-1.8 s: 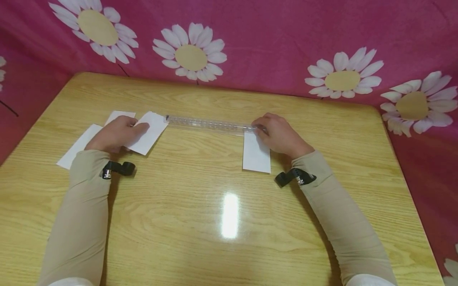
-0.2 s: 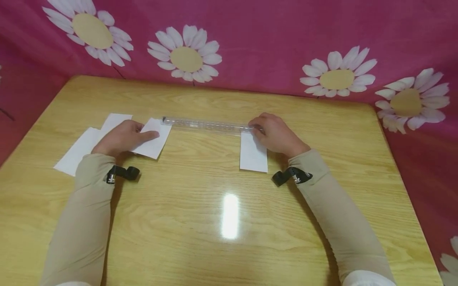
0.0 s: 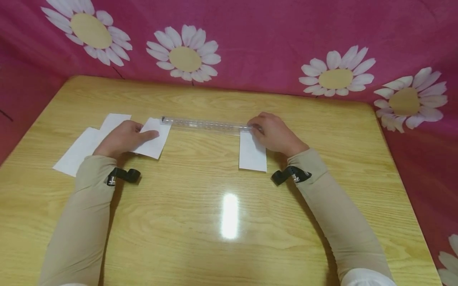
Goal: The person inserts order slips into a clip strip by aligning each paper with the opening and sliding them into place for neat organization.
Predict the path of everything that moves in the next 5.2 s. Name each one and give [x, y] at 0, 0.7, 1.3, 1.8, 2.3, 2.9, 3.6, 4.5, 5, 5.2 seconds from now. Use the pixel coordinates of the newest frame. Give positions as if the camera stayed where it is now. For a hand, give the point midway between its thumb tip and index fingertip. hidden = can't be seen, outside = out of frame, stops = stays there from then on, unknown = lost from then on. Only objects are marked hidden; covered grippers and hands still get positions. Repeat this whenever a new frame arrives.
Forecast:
white paper order slip: [152, 138] [156, 136] [157, 137] [159, 137] [160, 137] [163, 137] [165, 137] [168, 138] stops
left hand: [160, 135] [162, 137] [164, 138] [167, 138] [168, 138] [171, 138] [171, 138] [173, 139] stops

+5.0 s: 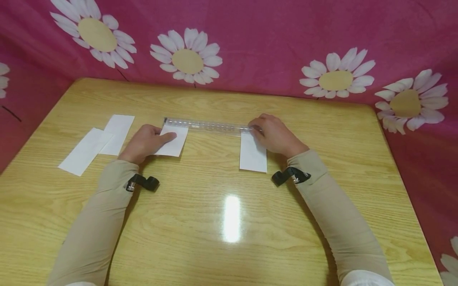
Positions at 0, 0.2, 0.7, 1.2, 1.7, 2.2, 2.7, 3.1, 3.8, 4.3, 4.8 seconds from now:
white paper order slip: [172, 139] [172, 139] [174, 139] [176, 139] [178, 140] [180, 140] [181, 140] [183, 140] [186, 140] stops
left hand: [178, 140] [178, 139] [181, 140] [182, 140] [185, 140] [185, 141] [185, 140] [186, 141] [189, 141] stops

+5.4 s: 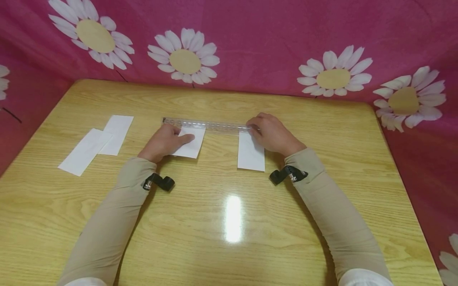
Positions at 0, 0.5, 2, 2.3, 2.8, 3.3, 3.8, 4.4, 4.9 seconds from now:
white paper order slip: [190, 140] [192, 140] [195, 141] [197, 141] [199, 141] [201, 141] [203, 142] stops
left hand: [192, 141] [195, 141] [199, 140] [200, 141] [203, 140] [204, 140] [205, 140] stops

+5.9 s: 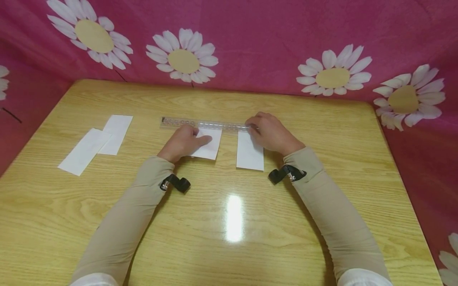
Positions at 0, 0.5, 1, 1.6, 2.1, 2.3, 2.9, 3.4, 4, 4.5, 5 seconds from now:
white paper order slip: [208, 141] [209, 142] [210, 142] [213, 142] [215, 143] [215, 143] [217, 144] [220, 144] stops
left hand: [210, 140] [209, 141] [212, 140] [214, 142] [215, 142] [217, 142] [219, 141] [222, 140] stops

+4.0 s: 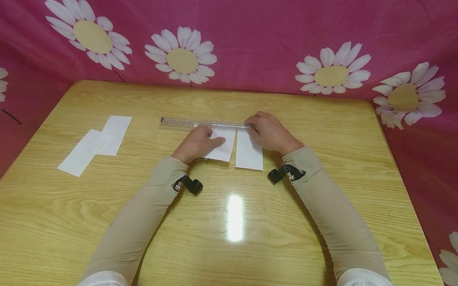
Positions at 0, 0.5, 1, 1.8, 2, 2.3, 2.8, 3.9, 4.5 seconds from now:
left hand: [222, 141] [224, 140] [224, 140] [217, 146] [211, 145] [202, 139] [189, 131] [134, 110] [115, 116]

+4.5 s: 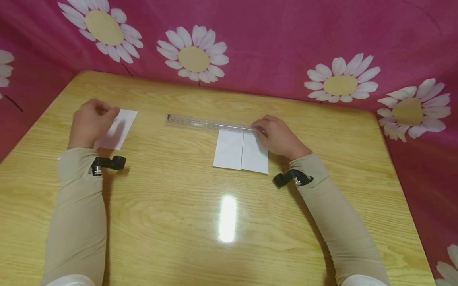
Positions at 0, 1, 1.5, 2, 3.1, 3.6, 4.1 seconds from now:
white paper order slip: [85, 145] [85, 145] [85, 145] [85, 144] [90, 135] [92, 135] [94, 134]
left hand: [122, 110] [98, 131] [95, 136] [95, 138] [100, 131] [104, 135] [103, 134]

